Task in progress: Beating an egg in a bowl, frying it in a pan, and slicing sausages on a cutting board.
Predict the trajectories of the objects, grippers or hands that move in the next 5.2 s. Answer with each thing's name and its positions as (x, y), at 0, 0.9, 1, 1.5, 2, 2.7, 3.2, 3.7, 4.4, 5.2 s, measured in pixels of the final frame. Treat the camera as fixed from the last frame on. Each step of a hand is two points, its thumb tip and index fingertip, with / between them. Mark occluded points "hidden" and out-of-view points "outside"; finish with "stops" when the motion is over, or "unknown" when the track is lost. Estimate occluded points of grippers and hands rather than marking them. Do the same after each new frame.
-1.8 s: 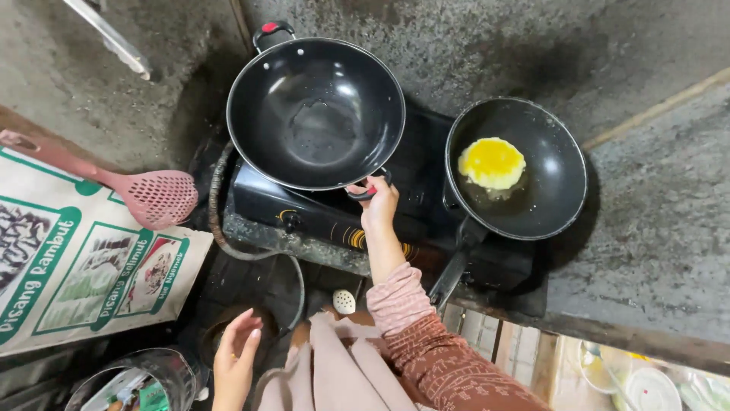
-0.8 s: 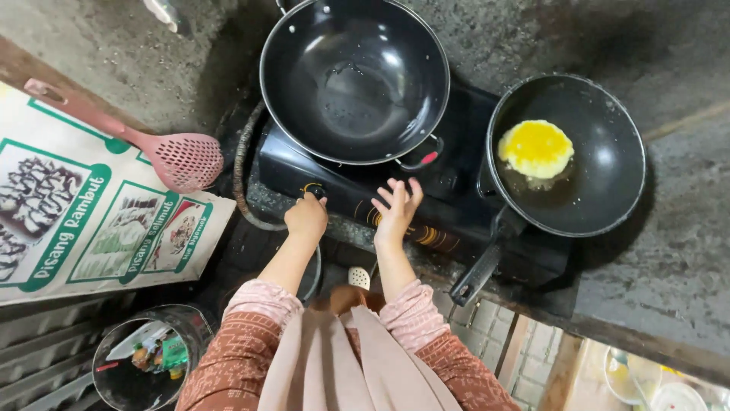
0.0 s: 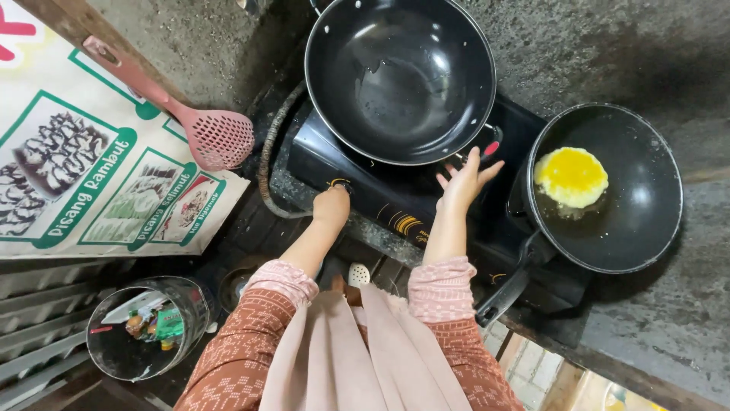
left hand: (344, 194)/(336, 198) (353, 192)/(353, 201) (351, 218)/(346, 235) outside outside outside outside outside outside outside
right hand: (476, 146)/(499, 161) (373, 258)/(390, 234) (362, 270)/(372, 245) (250, 360)/(239, 347) outside outside outside outside outside outside

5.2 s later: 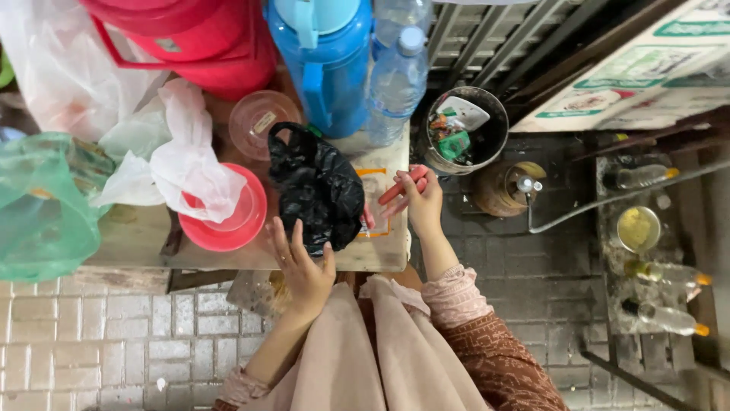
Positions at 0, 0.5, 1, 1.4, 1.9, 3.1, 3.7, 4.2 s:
pink sausage: (401, 185) (505, 330) outside outside outside outside outside outside
pink sausage: (407, 196) (511, 345) outside outside outside outside outside outside
left hand: (326, 241)/(298, 220) (489, 351)/(474, 352) outside outside outside outside outside outside
right hand: (407, 176)/(413, 167) (536, 329)/(530, 323) outside outside outside outside outside outside

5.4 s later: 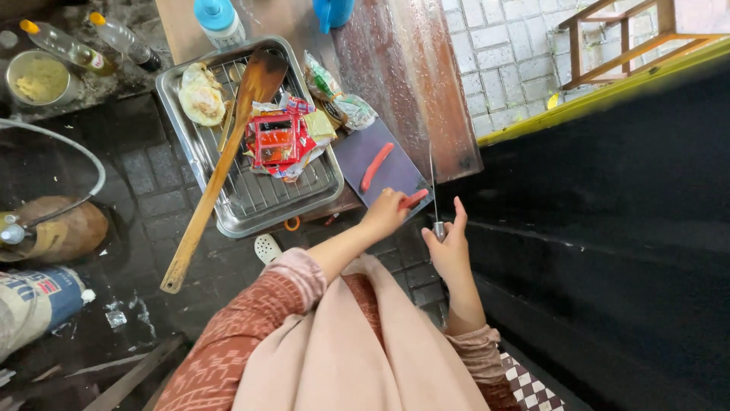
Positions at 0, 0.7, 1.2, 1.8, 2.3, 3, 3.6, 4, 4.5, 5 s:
pink sausage: (412, 200) (386, 184) (383, 183) (384, 187) (382, 186) (347, 189) (162, 247) outside outside outside
steel kitchen knife: (435, 200) (397, 212) (395, 212) (383, 193) (381, 190) (372, 173) (95, 274) outside outside outside
left hand: (407, 212)/(406, 203) (370, 197)/(368, 185) (375, 192)/(370, 189) (374, 196)/(371, 194) (372, 200)/(368, 195) (339, 179)/(346, 184) (157, 261)/(163, 242) outside outside outside
right hand: (429, 232)/(457, 202) (409, 239)/(410, 258) (408, 238)/(414, 258) (395, 213)/(402, 230) (393, 210)/(399, 227) (390, 215)/(419, 181) (151, 314)/(146, 266) outside outside outside

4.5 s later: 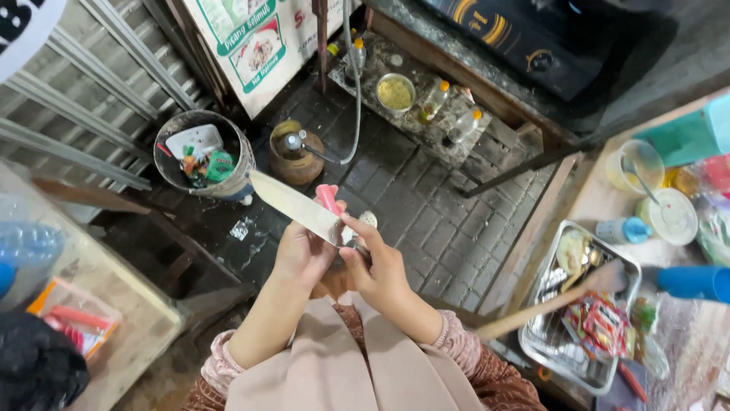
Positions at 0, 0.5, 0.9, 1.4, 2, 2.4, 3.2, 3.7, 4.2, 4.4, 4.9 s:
pink sausage: (328, 200) (368, 36) (450, 31) (484, 48) outside outside (198, 27) (157, 101) (121, 114) (94, 113) (100, 93)
steel kitchen knife: (306, 212) (353, 16) (448, 17) (485, 34) outside outside (199, 12) (104, 31) (161, 99) (128, 85) (96, 117)
left hand: (322, 205)/(332, 187) (344, 20)/(376, 34) (412, 58)/(416, 69) (417, 1)/(406, 5) outside/(421, 10) (363, 3)/(369, 4) (208, 26)/(197, 5) (172, 110)/(141, 95) (119, 118)/(118, 106) (84, 108)/(96, 101) (89, 99)/(99, 81)
right hand: (346, 249)/(346, 218) (388, 53)/(383, 35) (465, 40)/(461, 40) (494, 50)/(491, 58) outside (387, 11)/(373, 1) (215, 10)/(201, 8) (142, 36)/(133, 40) (153, 87)/(159, 76) (145, 83)/(152, 78) (129, 94)/(102, 69)

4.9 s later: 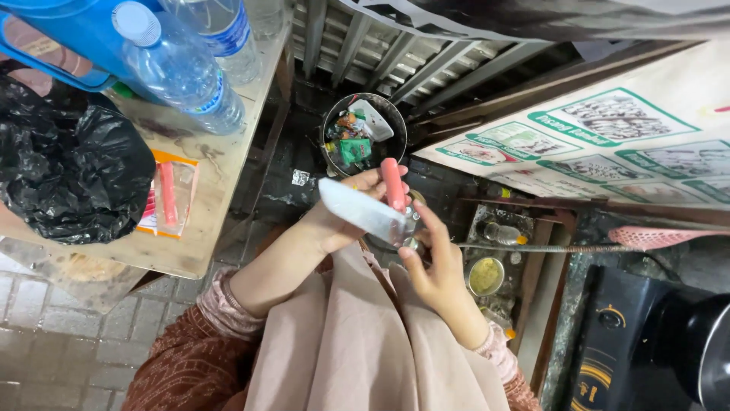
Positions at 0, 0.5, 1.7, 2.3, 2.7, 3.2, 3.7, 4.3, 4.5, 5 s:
pink sausage: (394, 184) (402, 206) (371, 224) outside outside outside outside outside stops
steel kitchen knife: (370, 213) (369, 229) (416, 131) outside outside outside outside outside outside outside
left hand: (384, 184)/(404, 170) (399, 203)/(421, 189) (366, 221)/(379, 209) (439, 394)/(447, 392) outside outside outside outside outside outside
right hand: (406, 248)/(420, 203) (411, 267)/(415, 230) (416, 150)/(422, 142) outside outside outside outside outside outside outside

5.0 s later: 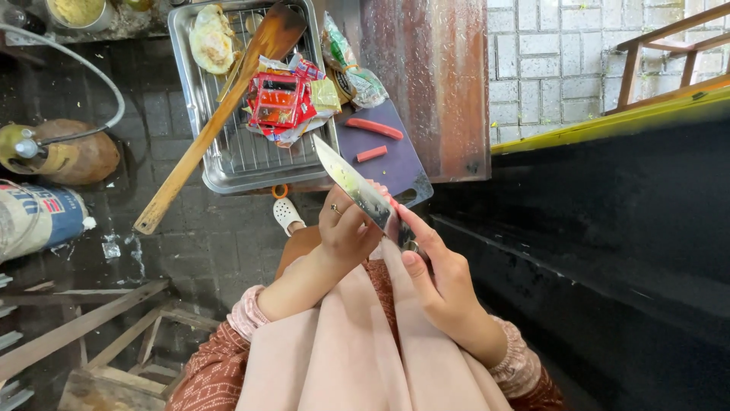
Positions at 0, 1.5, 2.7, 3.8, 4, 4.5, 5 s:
short pink sausage piece: (386, 196) (361, 206) (349, 203) (297, 161) (301, 163) (294, 167) (295, 172)
steel kitchen knife: (365, 194) (393, 207) (327, 230) (367, 215) (374, 211) (373, 218) (377, 227)
left hand: (390, 197)/(383, 205) (361, 197)/(378, 185) (344, 191)/(362, 182) (276, 157)/(299, 146) (279, 160)/(300, 147) (289, 166)/(296, 149) (283, 167)/(294, 153)
right hand: (414, 254)/(407, 211) (408, 239)/(414, 189) (368, 262)/(359, 221) (395, 253)/(404, 212) (400, 248)/(409, 207) (404, 253)/(409, 208) (407, 262)/(414, 214)

